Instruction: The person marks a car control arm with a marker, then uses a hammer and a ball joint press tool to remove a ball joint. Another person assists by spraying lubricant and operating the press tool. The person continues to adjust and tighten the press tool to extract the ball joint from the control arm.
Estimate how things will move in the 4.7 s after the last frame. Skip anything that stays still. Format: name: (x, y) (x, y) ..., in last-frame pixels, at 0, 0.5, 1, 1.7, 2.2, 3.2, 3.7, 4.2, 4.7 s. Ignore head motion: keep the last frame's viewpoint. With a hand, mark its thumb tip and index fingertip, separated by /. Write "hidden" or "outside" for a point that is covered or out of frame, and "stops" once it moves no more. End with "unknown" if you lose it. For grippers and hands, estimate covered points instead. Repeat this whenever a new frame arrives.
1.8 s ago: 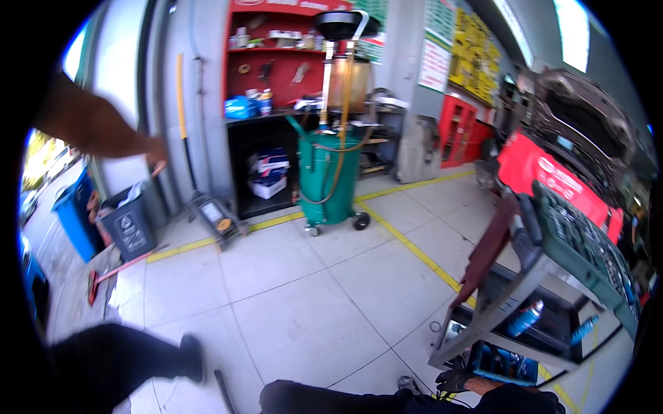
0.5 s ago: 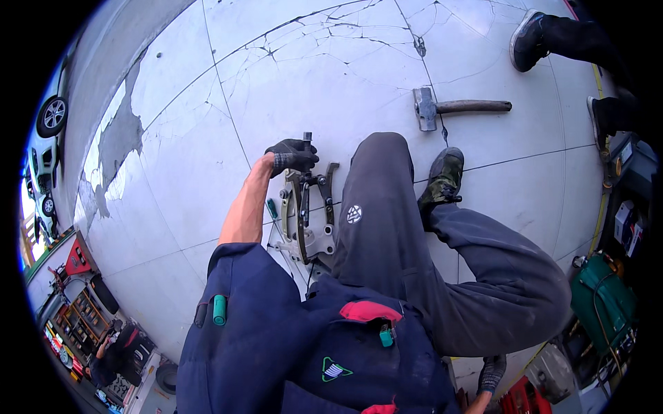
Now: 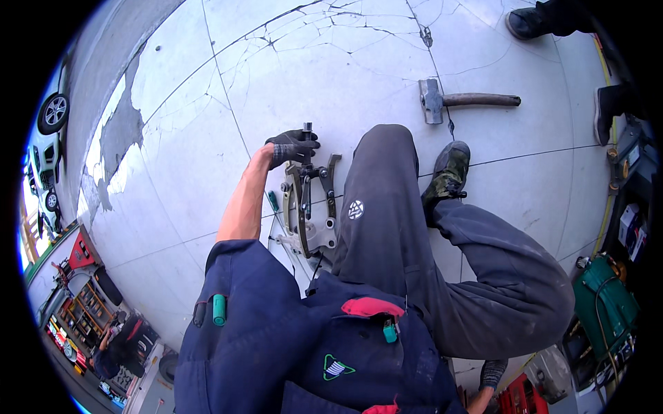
left hand: (318, 145)/(315, 143) (314, 146)/(308, 142) (305, 137)/(291, 133) (286, 254)/(281, 252) (317, 291)/(314, 288) (318, 283)/(315, 280) stops
right hand: (493, 338)/(497, 331) (500, 332)/(503, 325) (533, 271)/(535, 262) (307, 119)/(303, 105) (307, 117)/(300, 116) (297, 122)/(301, 120) (303, 119)/(304, 119) (297, 117)/(316, 116) (301, 117)/(309, 115)

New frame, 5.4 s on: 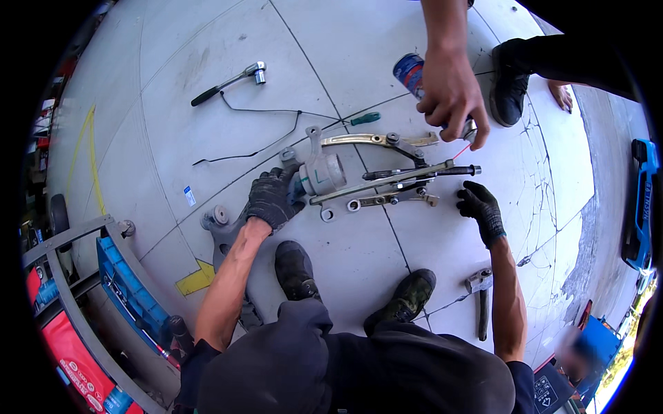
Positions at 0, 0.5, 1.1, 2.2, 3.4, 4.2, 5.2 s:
three-jaw puller tool: (394, 178) (398, 187) (403, 189) (422, 176) (414, 168) (416, 171) (424, 183)
gray car control arm: (254, 207) (278, 199) (269, 204) (266, 223) (257, 218) (261, 217) (254, 215)
left hand: (298, 207)/(295, 167) (296, 195)/(296, 166) (319, 162)/(322, 151) (313, 175)/(323, 158) (323, 212)/(323, 156) (326, 200)/(325, 155) (319, 198)/(315, 161)
right hand: (466, 191)/(464, 183) (408, 217)/(402, 220) (385, 199)/(380, 217) (389, 203)/(393, 210) (348, 194)/(349, 185) (364, 192)/(359, 182) (397, 202)/(391, 210)

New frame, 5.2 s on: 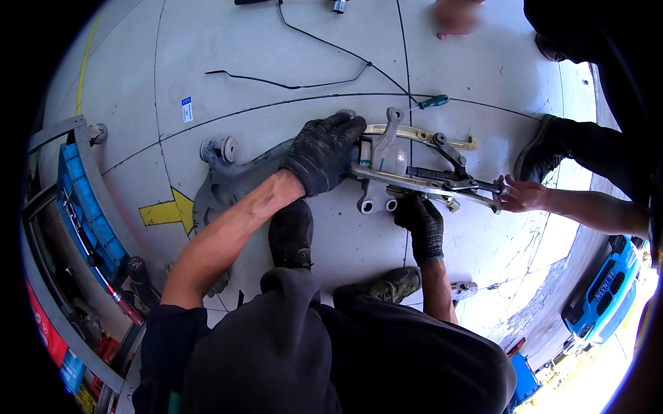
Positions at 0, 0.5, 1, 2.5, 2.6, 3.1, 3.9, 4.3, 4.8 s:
three-jaw puller tool: (435, 180) (435, 179) (432, 176) (428, 173) (430, 173) (429, 171) stops
right hand: (417, 195)/(405, 199) (416, 196)/(406, 199) (418, 131)/(413, 110) (389, 211)/(390, 183) (391, 208)/(392, 185) (404, 189)/(402, 179) (421, 190)/(424, 174) (424, 195)/(428, 185) (428, 188)/(432, 177)

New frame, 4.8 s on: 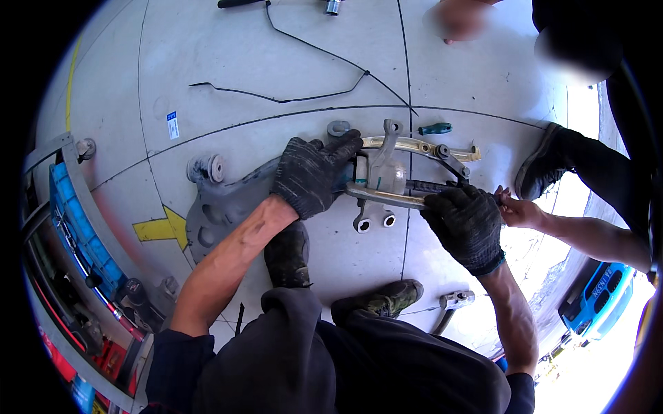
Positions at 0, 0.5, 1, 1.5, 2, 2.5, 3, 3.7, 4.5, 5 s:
three-jaw puller tool: (427, 187) (430, 189) (411, 183) (406, 186) (404, 188) (416, 179) (417, 180) (426, 190) stops
gray car control arm: (259, 181) (261, 180) (275, 184) (283, 188) (264, 181) (265, 180) (258, 180) (256, 184) stops
left hand: (338, 178)/(357, 139) (335, 183)/(353, 137) (332, 185)/(352, 130) (330, 183)/(344, 130) (329, 183)/(349, 138) (338, 181)/(358, 134) (332, 183)/(351, 135) (342, 179)/(357, 139) stops
right hand: (428, 210)/(432, 200) (437, 221)/(443, 203) (491, 217)/(480, 204) (479, 198)/(473, 183) (471, 216)/(476, 201) (442, 221)/(433, 214) (441, 214)/(434, 207) (384, 205)/(385, 185) (386, 210)/(392, 191) (397, 209)/(398, 187)

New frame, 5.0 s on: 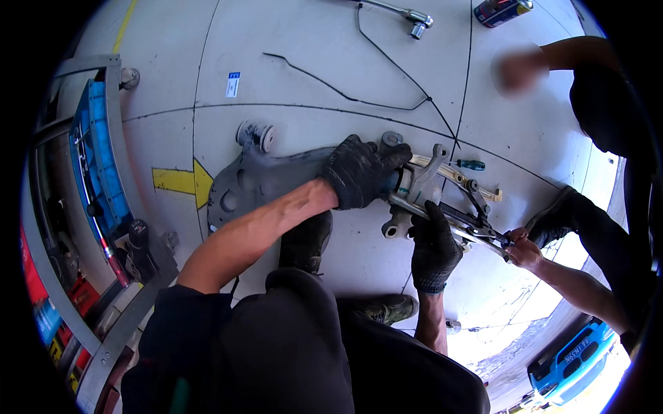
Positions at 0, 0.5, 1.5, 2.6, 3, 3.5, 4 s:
three-jaw puller tool: (456, 214) (453, 213) (455, 204) (468, 221) stops
right hand: (424, 225)/(431, 207) (432, 221)/(441, 199) (427, 218)/(422, 220) (426, 215)/(429, 198) stops

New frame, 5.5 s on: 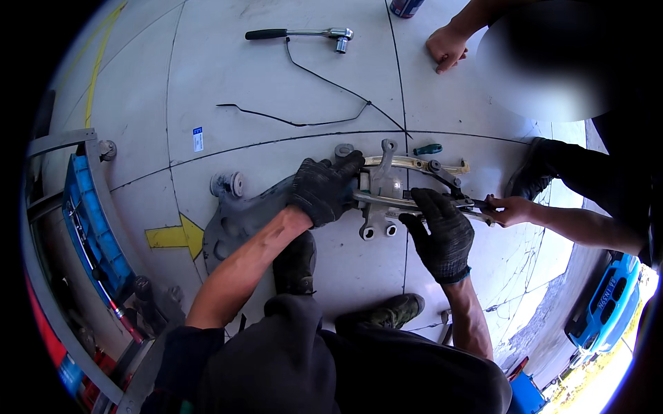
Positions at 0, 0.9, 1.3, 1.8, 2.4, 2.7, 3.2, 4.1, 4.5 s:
three-jaw puller tool: (427, 197) (417, 198) (416, 193) (414, 190) (413, 190) (412, 189) (415, 194) stops
joined black zip ties: (369, 102) (400, 91) (503, 285) (397, 325) (392, 310) (399, 304) (389, 283) (376, 276) (371, 272)
right hand: (409, 208)/(414, 187) (431, 116)/(421, 95) (497, 287)/(494, 278) (415, 336)/(406, 338) (410, 337)/(401, 337) (405, 325)/(410, 319) (392, 274)/(400, 270) (388, 235)/(386, 231) (380, 242)/(377, 240)

